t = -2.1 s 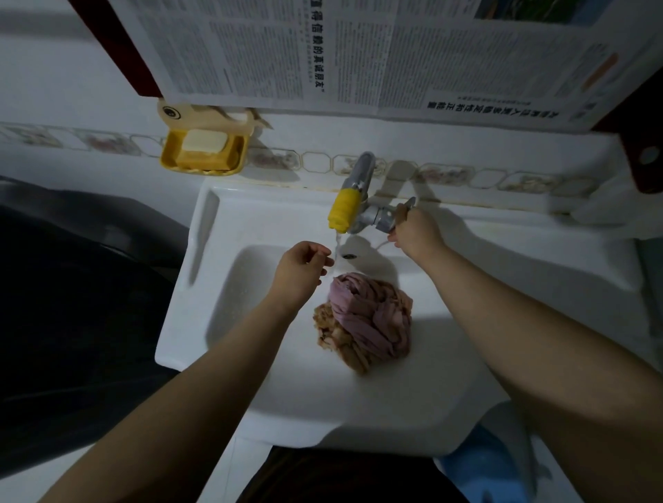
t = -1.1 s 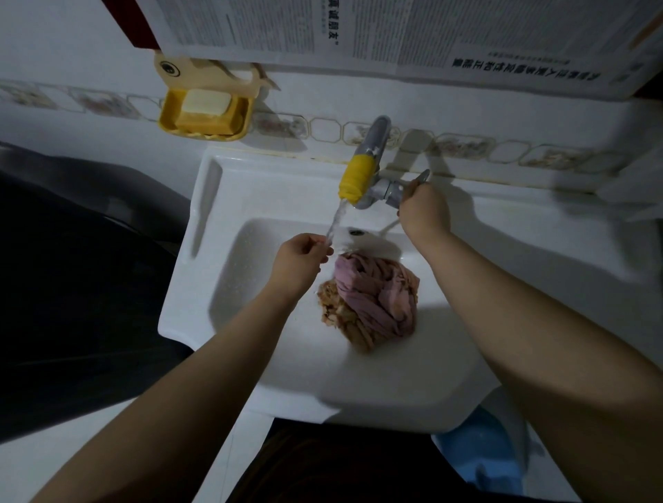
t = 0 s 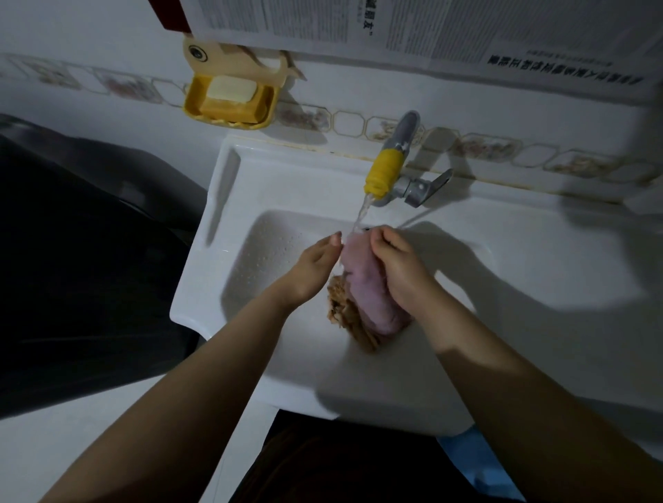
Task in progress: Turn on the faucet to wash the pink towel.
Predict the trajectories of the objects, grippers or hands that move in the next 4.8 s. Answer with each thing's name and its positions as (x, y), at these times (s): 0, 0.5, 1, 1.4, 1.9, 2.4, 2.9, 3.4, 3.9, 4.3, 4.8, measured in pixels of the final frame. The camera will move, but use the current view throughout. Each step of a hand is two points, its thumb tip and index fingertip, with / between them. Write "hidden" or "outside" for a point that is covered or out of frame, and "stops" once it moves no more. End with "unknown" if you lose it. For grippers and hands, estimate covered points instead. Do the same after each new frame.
pink towel: (369, 284) (343, 297) (332, 299) (344, 283) (310, 265) (323, 272) (349, 257) (369, 278) (373, 290) (344, 289) (345, 291)
pink towel: hidden hidden hidden hidden hidden hidden hidden hidden hidden (418, 302) (520, 236)
tan stained cloth: (347, 313) (347, 313) (347, 313) (347, 313) (360, 315) (399, 315) (465, 271) (477, 217) stops
left hand: (341, 237)/(360, 246) (319, 215)/(340, 243) (315, 215)/(350, 234) (342, 221)/(368, 257) (268, 215)/(281, 224) (246, 212)/(264, 224) (269, 197)/(286, 199) (359, 241)/(362, 242) (345, 267)/(360, 270) (280, 239)/(279, 238) (283, 253)/(297, 256)
right hand: (368, 232)/(357, 239) (336, 222)/(335, 248) (327, 208)/(326, 233) (352, 214)/(353, 235) (347, 317)/(371, 278) (401, 313)/(392, 324) (477, 258)/(475, 247) (395, 227)/(396, 251) (404, 264)/(392, 262) (432, 298)/(429, 302) (567, 209)/(559, 200)

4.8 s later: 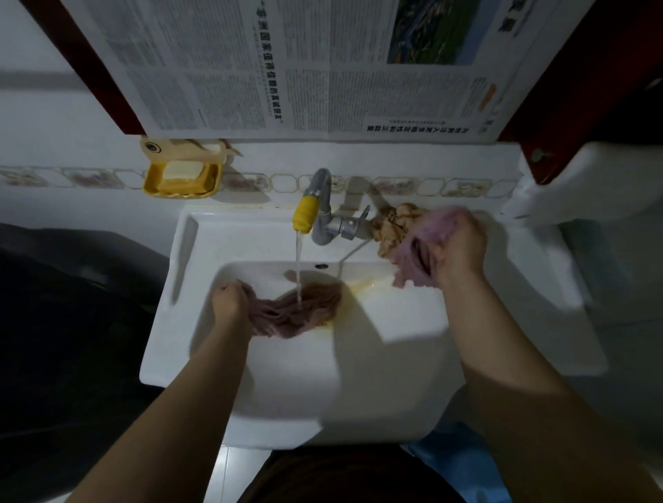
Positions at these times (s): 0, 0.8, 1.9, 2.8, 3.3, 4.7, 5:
pink towel: (291, 311) (289, 299) (275, 325) (314, 304) (283, 302) (309, 312) (295, 297)
pink towel: (425, 246) (410, 220) stops
left hand: (241, 296)/(254, 296) (273, 266)/(285, 264) (262, 300)/(280, 297) (301, 250)/(319, 270) (290, 249)/(287, 265) (300, 254)/(316, 285) (278, 280)/(288, 284)
right hand: (450, 220)/(442, 215) (302, 274)/(295, 303) (316, 306)/(314, 309) (305, 239)/(304, 255) (283, 295)/(300, 304) (305, 243)/(304, 262) (299, 242)/(307, 270)

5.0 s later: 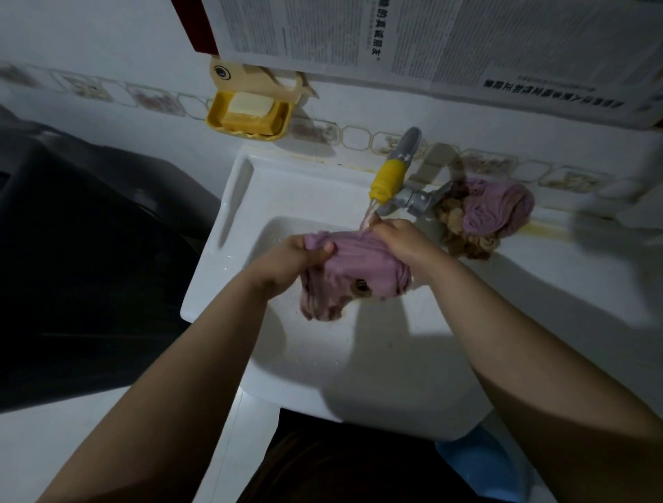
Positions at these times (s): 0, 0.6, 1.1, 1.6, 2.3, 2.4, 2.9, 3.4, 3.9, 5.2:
pink towel: (349, 270) (349, 273) (352, 292) (347, 267) (353, 274) (353, 282) (356, 274) (345, 268) (361, 270) (352, 291)
left hand: (336, 249)/(343, 254) (326, 218)/(357, 240) (337, 227)/(357, 241) (335, 243)/(336, 262) (352, 227)/(367, 247) (349, 232)/(361, 248) (363, 230)/(378, 254) (334, 235)/(346, 241) (353, 232)/(368, 252) (352, 224)/(355, 231)
right hand: (365, 210)/(365, 242) (343, 215)/(342, 248) (347, 216)/(341, 238) (347, 228)/(361, 248) (350, 214)/(349, 232) (352, 214)/(348, 233) (356, 213)/(358, 237) (334, 222)/(340, 255) (362, 216)/(366, 235) (351, 208)/(348, 232)

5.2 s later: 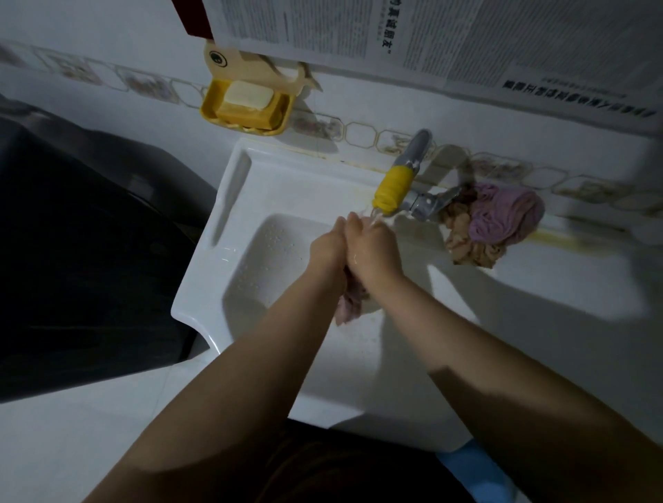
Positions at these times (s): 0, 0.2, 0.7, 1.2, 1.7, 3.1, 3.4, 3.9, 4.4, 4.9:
pink towel: (350, 298) (361, 271) (354, 294) (350, 293) (359, 281) (356, 307) (351, 269) (336, 256) (367, 297) (343, 293)
left hand: (352, 227)/(355, 234) (355, 232)/(373, 253) (350, 245)/(368, 255) (358, 247)/(358, 282) (316, 243)/(350, 248) (352, 242)/(370, 257) (344, 243)/(357, 260) (310, 216)/(319, 214) (346, 233)/(370, 260) (325, 214)/(350, 245)
right hand: (352, 211)/(348, 236) (373, 209)/(371, 231) (344, 225)/(325, 224) (389, 212)/(375, 231) (379, 245)/(375, 251) (349, 210)/(342, 242) (367, 205)/(348, 219) (359, 289)/(363, 292) (350, 201)/(350, 229) (344, 229)/(341, 263)

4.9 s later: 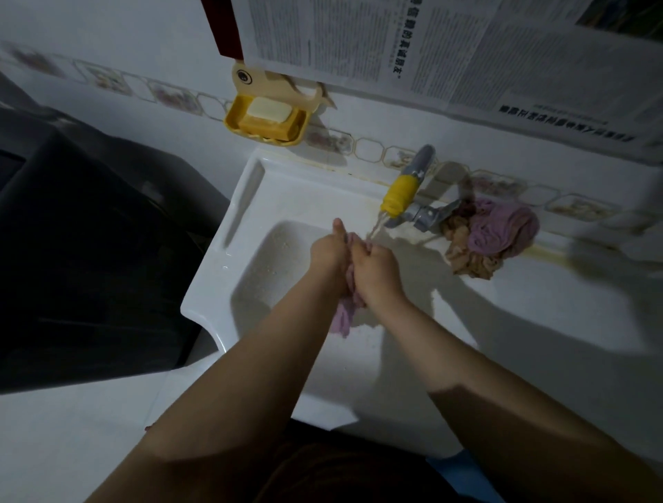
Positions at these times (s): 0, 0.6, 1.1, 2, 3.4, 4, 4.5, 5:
pink towel: (348, 294) (351, 260) (362, 308) (346, 242) (347, 262) (371, 287) (355, 292) (350, 269)
left hand: (335, 219)/(356, 249) (321, 246)/(332, 250) (363, 232)/(353, 234) (332, 231)/(345, 232) (319, 236)/(341, 243) (357, 233)/(369, 243) (363, 236)/(372, 246) (361, 255)/(368, 256)
right hand: (352, 234)/(348, 265) (375, 231)/(375, 238) (353, 223)/(349, 250) (378, 226)/(377, 228) (371, 240)/(373, 249) (367, 211)/(369, 237) (360, 221)/(356, 243) (364, 239)/(368, 246)

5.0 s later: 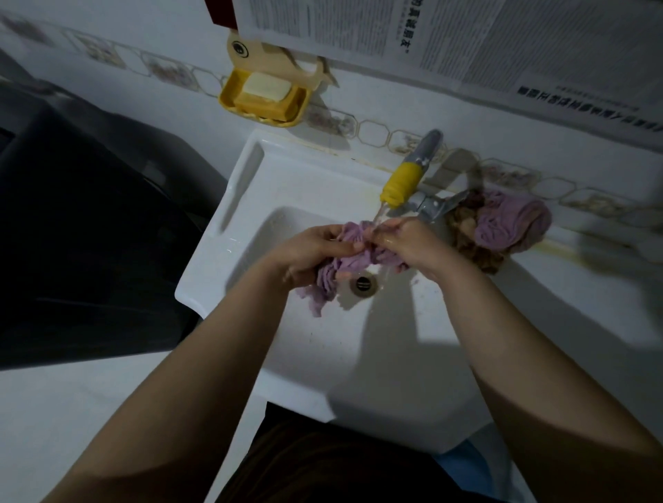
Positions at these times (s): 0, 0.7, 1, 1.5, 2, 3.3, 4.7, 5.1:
pink towel: (347, 260) (362, 290) (369, 252) (344, 243) (361, 260) (345, 239) (343, 229) (360, 228)
left hand: (359, 247)/(367, 247) (349, 217)/(360, 228) (369, 236)/(369, 257) (301, 214)/(310, 245) (373, 236)/(376, 243) (349, 210)/(349, 207) unknown
right hand: (363, 230)/(368, 237) (356, 209)/(347, 236) (393, 204)/(385, 212) (431, 256)/(423, 227) (341, 286)/(344, 273) (332, 245)/(337, 215) (330, 233)/(332, 201) (359, 200)/(349, 226)

